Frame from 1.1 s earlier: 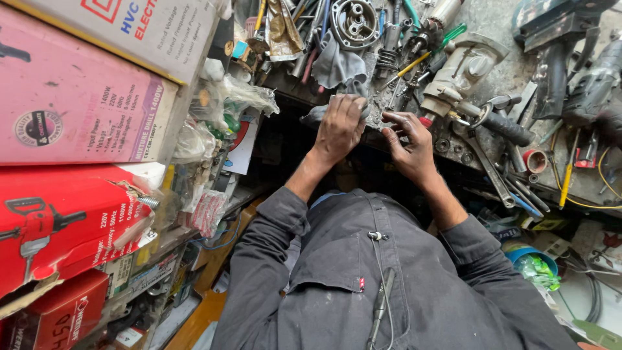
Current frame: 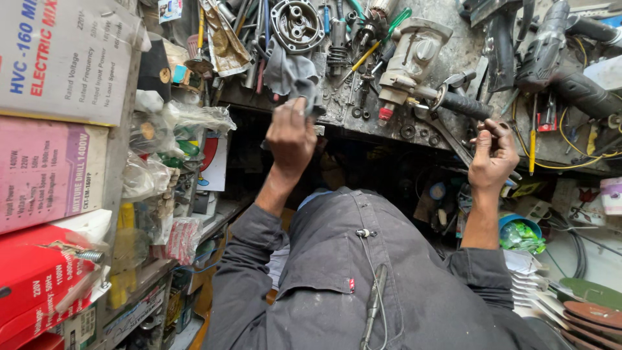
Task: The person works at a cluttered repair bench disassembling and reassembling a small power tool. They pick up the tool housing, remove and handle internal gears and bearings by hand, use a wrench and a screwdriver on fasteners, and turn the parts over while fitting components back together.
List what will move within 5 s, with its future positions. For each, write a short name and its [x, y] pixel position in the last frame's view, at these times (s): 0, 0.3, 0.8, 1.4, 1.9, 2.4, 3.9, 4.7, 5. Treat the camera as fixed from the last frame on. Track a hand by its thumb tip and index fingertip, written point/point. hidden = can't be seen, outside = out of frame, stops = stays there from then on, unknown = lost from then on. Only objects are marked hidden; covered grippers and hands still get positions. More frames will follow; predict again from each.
grey cloth rag: [296, 80] [294, 85] [292, 78] [288, 84] [291, 88] [292, 84] [292, 84] [267, 79] [285, 67]
small round metal gear: [408, 132] [408, 132] [408, 132] [408, 132] [408, 132] [413, 132] [418, 143] [414, 132] [416, 132]
left hand: [308, 110]/[299, 94] [311, 123]/[300, 105] [314, 121]/[308, 106] [294, 110]/[285, 101] [302, 138]/[303, 120] [306, 141]/[306, 122] [310, 138]/[307, 122] [247, 86]/[234, 78] [274, 66]/[268, 47]
right hand: [483, 130]/[485, 122] [464, 137]/[466, 128] [452, 130]/[453, 122] [434, 126]/[434, 118] [454, 121]/[456, 114] [406, 140]/[418, 124] [436, 145]/[416, 140] [406, 131]/[415, 125] [407, 131]/[417, 123]

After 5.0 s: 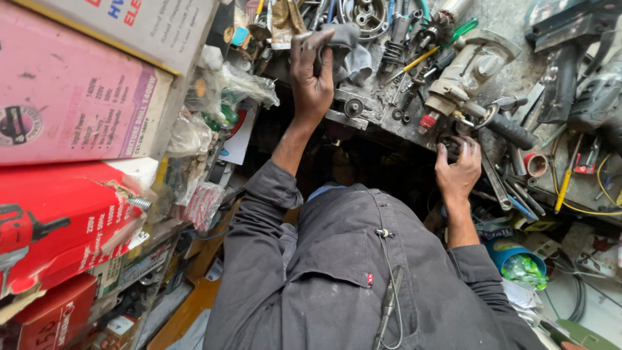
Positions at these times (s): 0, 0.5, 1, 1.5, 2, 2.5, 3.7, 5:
large steel wrench: [491, 175] [491, 175] [491, 175] [483, 156] [442, 157] [355, 139] [348, 135] [507, 160]
round black ball bearing: [354, 107] [354, 107] [354, 107] [353, 106] [353, 106] [354, 106] [355, 107] [402, 136]
left hand: [331, 50]/[331, 29] [341, 68]/[335, 43] [362, 117]/[353, 93] [364, 115]/[352, 94] [363, 119]/[353, 94] [363, 118]/[354, 93] [364, 117]/[357, 93] [399, 136]/[406, 121]
right hand: [441, 145]/[453, 138] [491, 158]/[501, 154] [479, 158]/[493, 153] [472, 157]/[488, 155] [437, 159]/[443, 144] [400, 140]/[401, 120] [396, 142]/[398, 122] [479, 167]/[493, 154]

